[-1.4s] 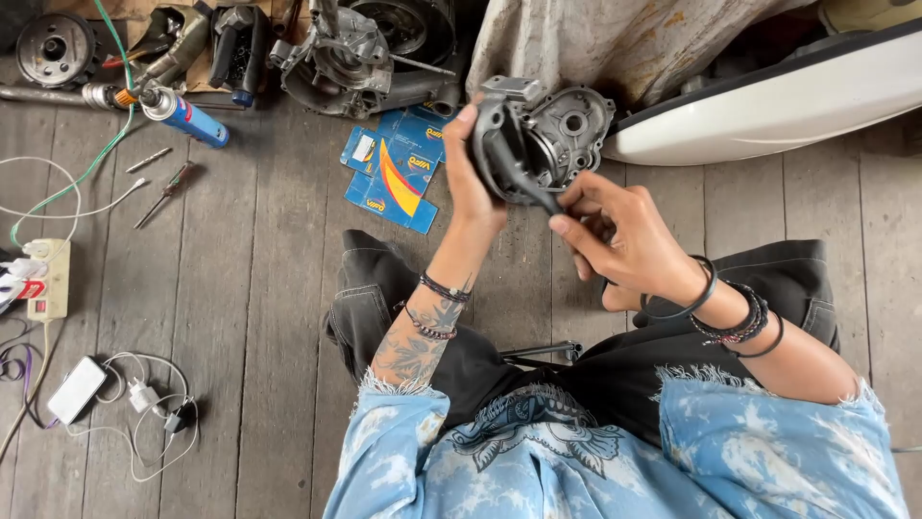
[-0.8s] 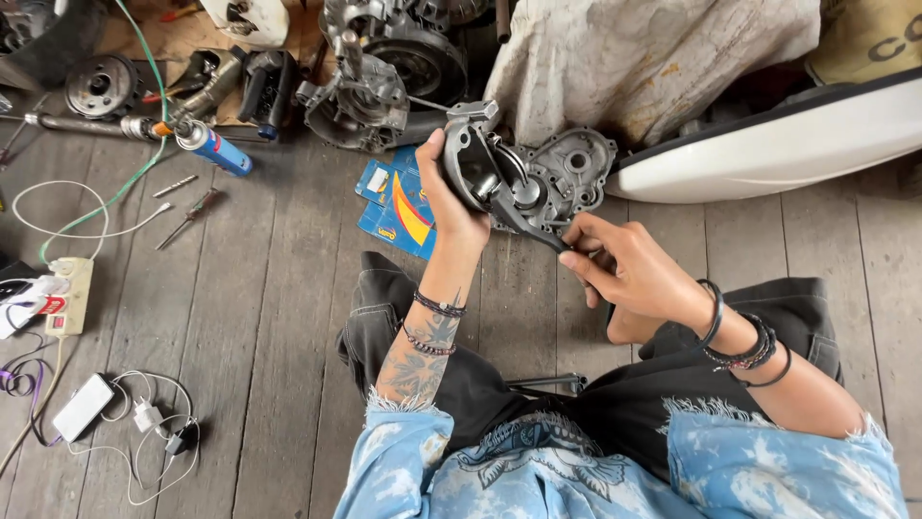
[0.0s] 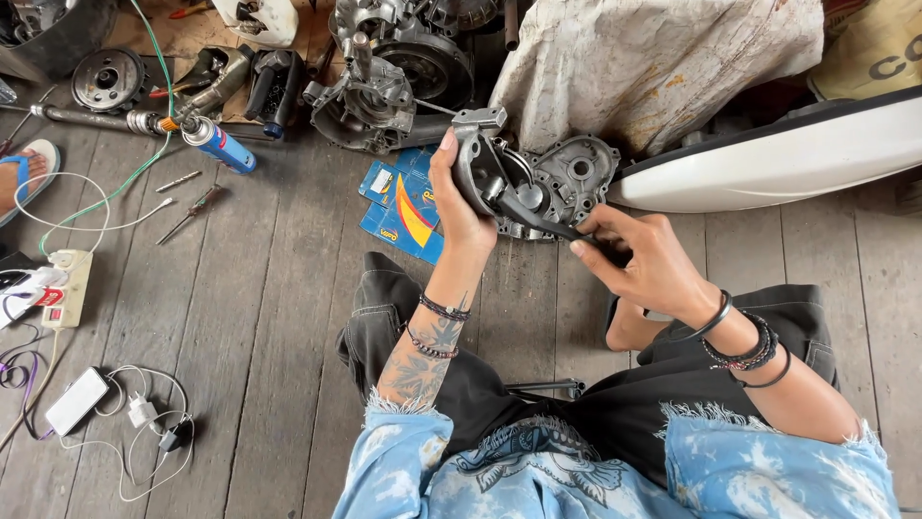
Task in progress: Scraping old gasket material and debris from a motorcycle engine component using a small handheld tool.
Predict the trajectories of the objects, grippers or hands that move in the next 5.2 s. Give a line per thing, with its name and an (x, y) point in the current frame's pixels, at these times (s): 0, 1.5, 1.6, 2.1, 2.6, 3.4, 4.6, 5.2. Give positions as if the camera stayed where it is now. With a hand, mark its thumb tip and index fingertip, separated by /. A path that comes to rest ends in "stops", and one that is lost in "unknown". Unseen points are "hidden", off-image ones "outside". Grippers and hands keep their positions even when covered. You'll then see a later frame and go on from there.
black-handled cleaning brush: (555, 229) (543, 238) (552, 233) (553, 217) (543, 206) (532, 211) stops
left hand: (450, 142)/(461, 132) (438, 145)/(446, 118) (440, 148)/(447, 119) (461, 163)/(482, 142) (436, 162)/(463, 137) (435, 173)/(462, 151) (433, 169)/(460, 143) (430, 155)/(437, 122)
right hand: (579, 243)/(584, 240) (572, 248)/(571, 247) (578, 248)/(577, 242) (562, 212)/(561, 211) (539, 205)/(545, 206) (541, 213)/(552, 213) stops

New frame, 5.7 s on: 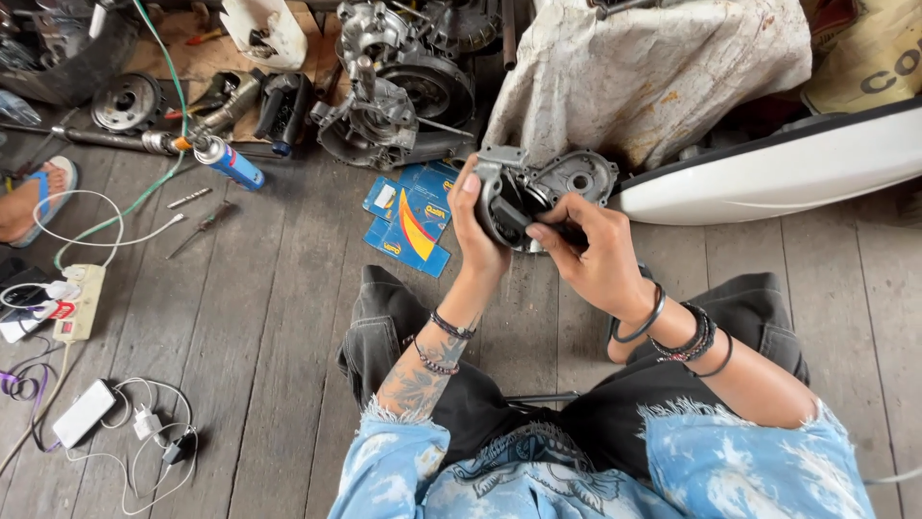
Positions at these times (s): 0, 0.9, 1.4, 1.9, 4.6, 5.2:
gray metal cylinder head cover: (504, 199) (526, 210) (508, 202) (495, 197) (521, 260) (554, 298)
black-handled cleaning brush: (530, 225) (562, 228) (548, 228) (533, 241) (560, 169) (600, 198)
left hand: (476, 186)/(489, 166) (526, 205)/(534, 180) (496, 192)/(514, 169) (478, 187)/(496, 167) (523, 214)/(559, 233) (565, 257)/(569, 265)
right hand: (536, 224)/(544, 229) (550, 231)/(562, 232) (549, 236)/(562, 236) (542, 243)/(554, 243) outside (598, 263)/(568, 226)

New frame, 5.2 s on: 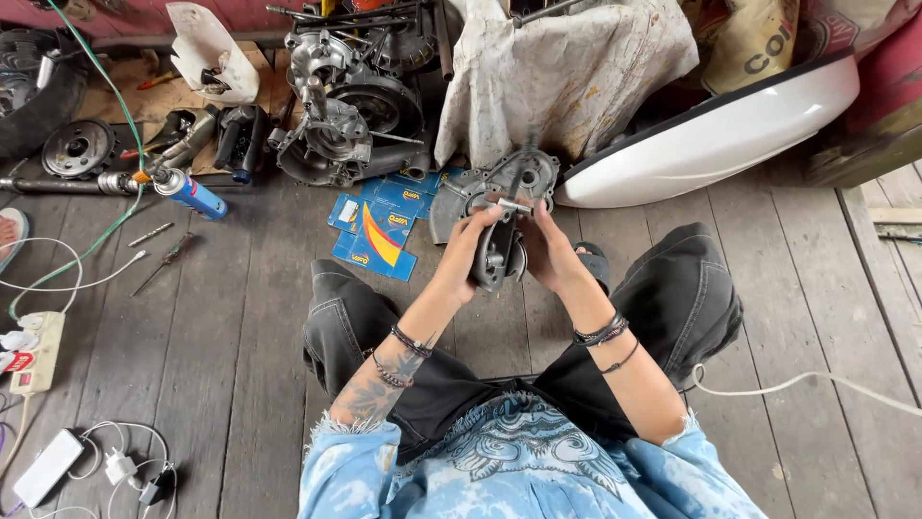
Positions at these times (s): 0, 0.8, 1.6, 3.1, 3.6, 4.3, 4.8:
gray metal cylinder head cover: (498, 248) (519, 240) (496, 257) (496, 137) (508, 137) (495, 295) (491, 347)
black-handled cleaning brush: (524, 156) hidden hidden (540, 30) (590, 13) (561, 348) (562, 414)
left hand: (502, 209)/(509, 221) (545, 236)/(512, 180) (458, 273)/(469, 238) (491, 95)/(508, 118) (491, 102)/(525, 121) (468, 283)/(506, 259) (462, 340)/(469, 309)
right hand: (527, 206)/(502, 184) (534, 215)/(498, 216) (517, 227)/(482, 227) (554, 60)/(509, 76) (569, 42)/(549, 43) (577, 340)/(568, 345) (568, 411)/(571, 411)

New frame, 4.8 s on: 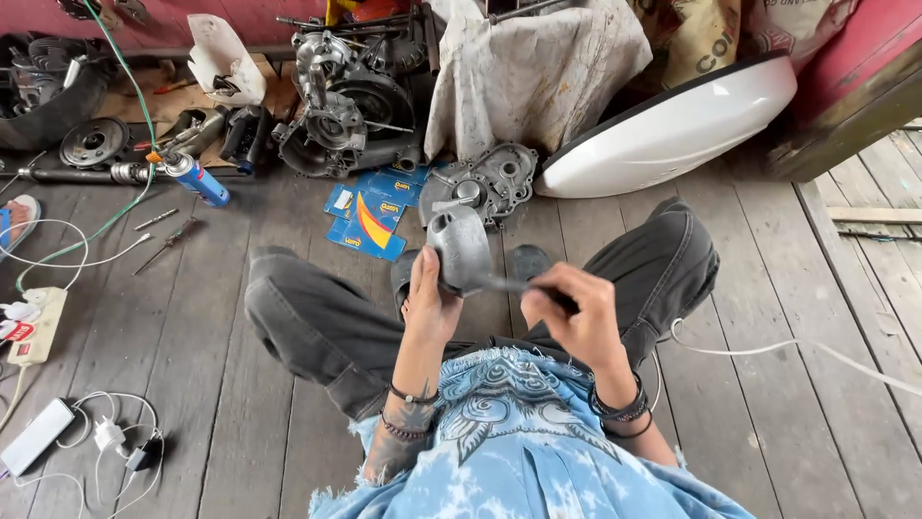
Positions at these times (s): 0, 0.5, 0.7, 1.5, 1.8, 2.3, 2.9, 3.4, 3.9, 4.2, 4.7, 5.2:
gray metal cylinder head cover: (461, 248) (468, 242) (472, 235) (464, 237) (461, 240) (460, 243) (479, 221) (483, 218) (485, 215) (481, 226) stops
black-handled cleaning brush: (521, 288) (527, 274) (534, 255) (523, 262) (521, 264) (520, 266) (526, 258) (536, 245) (537, 250) (537, 247) (530, 261) (533, 257)
left hand: (433, 233)/(443, 216) (431, 233)/(437, 209) (435, 232)/(445, 205) (430, 225)/(442, 208) (426, 226)/(447, 217) (421, 229)/(444, 226) (435, 210)/(455, 197) (449, 204)/(480, 200) (450, 197)/(483, 197) (443, 203)/(479, 203) (447, 202)/(482, 203) (449, 201)/(490, 204)
right hand: (526, 282)/(530, 287) (528, 277)/(530, 282) (538, 268)/(542, 272) (538, 262)/(535, 264) (535, 263)/(532, 266) (534, 263)/(533, 266) (537, 254)/(544, 257) (542, 246)/(546, 249) (539, 252)/(547, 255) stops

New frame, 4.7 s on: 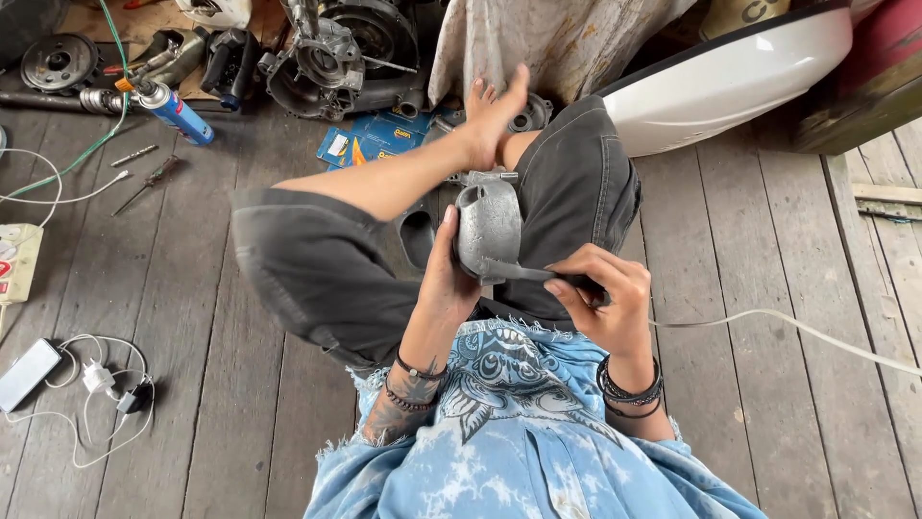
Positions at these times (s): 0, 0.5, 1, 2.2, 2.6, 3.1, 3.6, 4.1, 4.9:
gray metal cylinder head cover: (488, 228) (490, 230) (489, 226) (506, 172) (498, 176) (488, 178) (479, 154) (487, 164) (474, 180)
black-handled cleaning brush: (536, 274) (539, 270) (548, 267) (551, 238) (542, 239) (543, 233) (523, 177) (530, 219) (544, 220)
left hand: (450, 201)/(486, 199) (452, 200)/(495, 202) (453, 200)/(500, 199) (465, 150)/(521, 150) (460, 156)/(493, 152) (440, 153)/(486, 151) (444, 137)/(490, 133) (444, 151)/(483, 130) (427, 168)/(472, 133)
right hand: (546, 271)/(551, 272) (548, 268)/(549, 269) (552, 267)/(554, 269) (563, 237)/(571, 241) (555, 238)/(561, 242) (552, 240)/(558, 244) (535, 187)/(539, 193) (541, 218)/(548, 223) (551, 228)/(555, 232)

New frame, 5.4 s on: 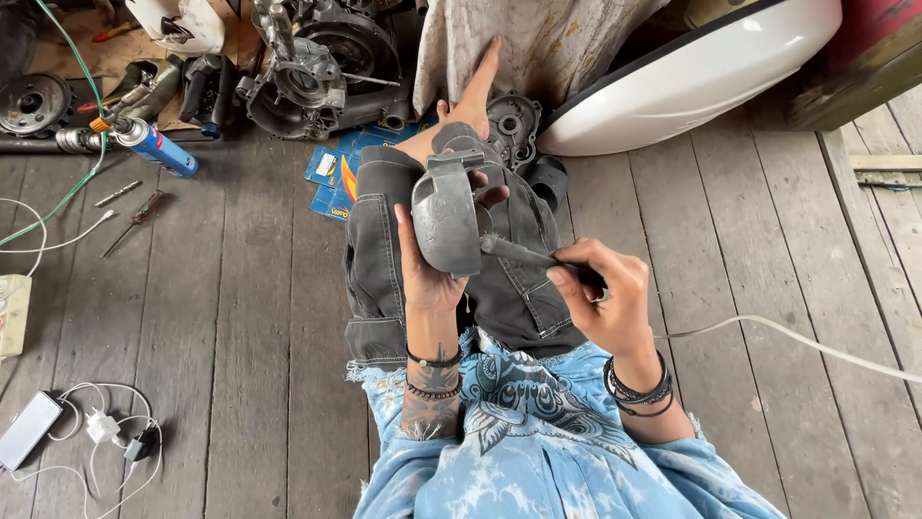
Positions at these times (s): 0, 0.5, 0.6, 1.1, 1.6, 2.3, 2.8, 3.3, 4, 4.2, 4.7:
gray metal cylinder head cover: (447, 219) (468, 204) (473, 205) (467, 208) (475, 205) (466, 206) (465, 207) (481, 213) (477, 212) (477, 211) (469, 220)
black-handled cleaning brush: (536, 258) (531, 271) (542, 261) (543, 254) (542, 256) (542, 253) (538, 254) (554, 244) (547, 251) (546, 250) (547, 237)
left hand: (399, 206)/(452, 167) (426, 213)/(448, 154) (428, 211)/(453, 157) (423, 212)/(446, 163) (436, 212)/(459, 159) (424, 212)/(450, 161) (423, 215)/(446, 165) (441, 222)/(457, 163) (440, 227)/(447, 163) (441, 226)/(448, 163) (488, 275)/(452, 164)
right hand: (553, 262)/(554, 267) (548, 270)/(552, 272) (556, 263)/(558, 266) (551, 263)/(557, 266) (558, 260)/(560, 264) (554, 258)/(557, 265) (550, 260)/(555, 266) (569, 252)/(567, 258) (562, 262)/(562, 269) (563, 258)/(562, 264) (565, 245)/(561, 247)

